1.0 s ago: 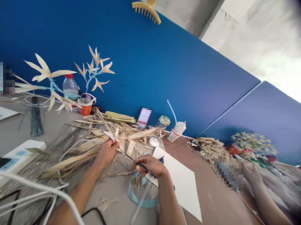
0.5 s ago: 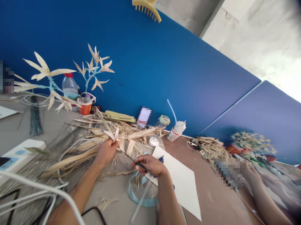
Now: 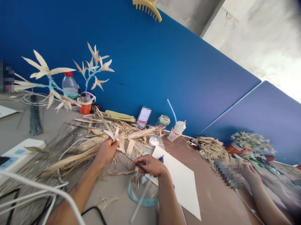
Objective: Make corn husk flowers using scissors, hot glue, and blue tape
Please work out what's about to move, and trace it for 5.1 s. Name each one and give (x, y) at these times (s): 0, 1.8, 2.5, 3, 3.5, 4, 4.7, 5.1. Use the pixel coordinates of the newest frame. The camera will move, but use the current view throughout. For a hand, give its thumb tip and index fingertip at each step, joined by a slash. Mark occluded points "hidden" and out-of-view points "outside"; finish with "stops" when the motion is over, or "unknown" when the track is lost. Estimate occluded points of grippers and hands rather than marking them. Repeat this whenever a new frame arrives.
corn husk flower: hidden (124, 143) (129, 147) (132, 147) (134, 147) (135, 148) (135, 147) (135, 150)
right hand: (134, 172)/(132, 170) (135, 144)/(133, 148) (140, 142)/(137, 149) (142, 146)/(139, 146) (140, 148)/(137, 148) (141, 148)/(141, 149) stops

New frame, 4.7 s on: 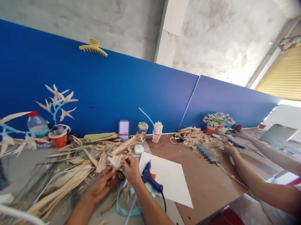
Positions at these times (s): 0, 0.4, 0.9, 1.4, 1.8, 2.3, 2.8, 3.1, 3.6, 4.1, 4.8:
corn husk flower: (116, 162) (117, 165) (118, 169) (117, 169) (116, 168) (112, 166) (109, 167) (105, 164) (104, 166) stops
blue hot glue gun: (147, 173) (147, 173) (147, 173) (147, 173) (147, 173) (146, 177) (147, 172) (157, 157) (134, 163) (130, 166) (128, 167)
left hand: (118, 170)/(115, 169) (118, 171)/(116, 170) (118, 174)/(117, 173) (116, 174)/(116, 173) (115, 174)/(114, 171) (112, 172)/(111, 169) (108, 171)/(107, 169) (106, 170)/(105, 170) (106, 171)/(102, 172) (105, 171)/(104, 172) (108, 172)/(105, 172)
right hand: (122, 162)/(121, 161) (121, 160)/(123, 163) (124, 158)/(123, 163) (125, 159)/(125, 162) (133, 154)/(133, 153) (146, 168)/(145, 166) (153, 181)/(151, 176) (154, 165)/(153, 165) (134, 174)/(128, 174) (133, 174)/(127, 178) (129, 173)/(127, 180)

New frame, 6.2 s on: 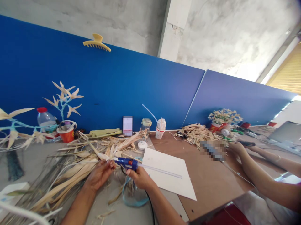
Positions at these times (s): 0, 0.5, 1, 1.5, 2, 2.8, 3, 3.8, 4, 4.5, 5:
corn husk flower: (110, 157) (110, 157) (110, 157) (110, 157) (109, 157) (113, 161) (115, 161) (116, 162) (117, 163) (109, 160) (109, 157)
blue hot glue gun: (128, 163) (128, 163) (128, 163) (128, 163) (132, 163) (139, 174) (140, 167) stops
left hand: (112, 162)/(109, 163) (111, 161)/(109, 163) (112, 161)/(109, 163) (112, 161)/(109, 163) (112, 161)/(110, 164) (113, 165)/(110, 164) (115, 166)/(114, 163) (116, 165)/(117, 163) (115, 165)/(117, 164) (111, 164)/(109, 163) (109, 162)/(108, 161)
right hand: (126, 170)/(122, 169) (126, 169)/(122, 170) (126, 169)/(122, 170) (126, 170)/(121, 168) (129, 169)/(129, 171) (147, 168)/(146, 162) (128, 157)/(127, 165) (119, 158)/(122, 161) (121, 157)/(124, 159) (132, 151)/(131, 157) (126, 168)/(126, 162)

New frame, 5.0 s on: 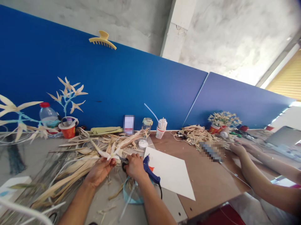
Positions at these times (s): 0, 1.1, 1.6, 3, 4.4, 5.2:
corn husk flower: (111, 154) (109, 154) (109, 155) (115, 156) (119, 159) (119, 158)
black-handled scissors: (124, 162) (129, 153) (120, 165) (118, 171) stops
left hand: (111, 159)/(110, 159) (110, 158)/(108, 157) (109, 158)/(107, 157) (114, 160)/(112, 157) (118, 160)/(116, 157) (117, 159)/(115, 156)
right hand: (127, 166)/(127, 160) (128, 157)/(126, 152) (120, 167)/(118, 164) (123, 154)/(121, 160) (124, 157)/(126, 163) (121, 155)/(123, 163)

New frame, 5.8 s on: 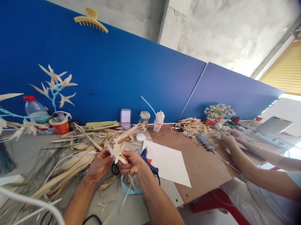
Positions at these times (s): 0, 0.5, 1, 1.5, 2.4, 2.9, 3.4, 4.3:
corn husk flower: (116, 154) (103, 147) (105, 145) (103, 143) (99, 142) (103, 142) (105, 144) (105, 144)
blue tape strip: (131, 189) (131, 189) (131, 189) (131, 189) (131, 189) (131, 189) (129, 184) (121, 138)
thin corn husk strip: (130, 175) (130, 151) (124, 139) hidden hidden hidden hidden hidden
left hand: (115, 155)/(113, 152) (104, 151)/(99, 146) (108, 149)/(106, 149) (107, 150)/(105, 148) (104, 148)/(101, 148) (105, 146)/(105, 147) (111, 151)/(107, 151) (112, 150)/(109, 151)
right hand: (118, 152)/(124, 158) (138, 135)/(129, 145) (126, 147)/(126, 140) (128, 148)/(127, 140) (127, 146)/(125, 139) (113, 191)/(118, 180) (144, 194)/(143, 195) (126, 107)/(130, 113)

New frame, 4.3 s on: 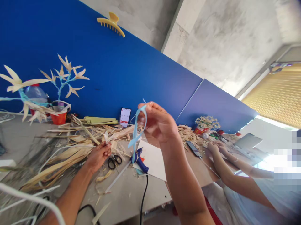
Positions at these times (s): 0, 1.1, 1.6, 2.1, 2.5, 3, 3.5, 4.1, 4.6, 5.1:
corn husk flower: (106, 138) (96, 136) (104, 138) (105, 140) (105, 139) (113, 141) (110, 138) (114, 140) stops
blue tape strip: (137, 130) (119, 153) (121, 154) (122, 155) (124, 154) (132, 170) (130, 168) (117, 150) (118, 153) (116, 150)
left hand: (112, 144)/(109, 145) (103, 140)/(104, 140) (108, 143)/(108, 141) (109, 144)/(110, 144) (109, 146)/(106, 144) (113, 149)/(111, 148) (113, 144)/(114, 142) (115, 147)/(114, 144) stops
right hand: (144, 105)/(145, 111) (125, 138)/(125, 133) (127, 140)/(127, 138) (134, 139)/(131, 145) (134, 136)/(132, 143) (118, 142)/(115, 147) (118, 145)/(119, 147) (117, 144)/(116, 145) (118, 145)/(118, 146) (118, 147)/(119, 146)

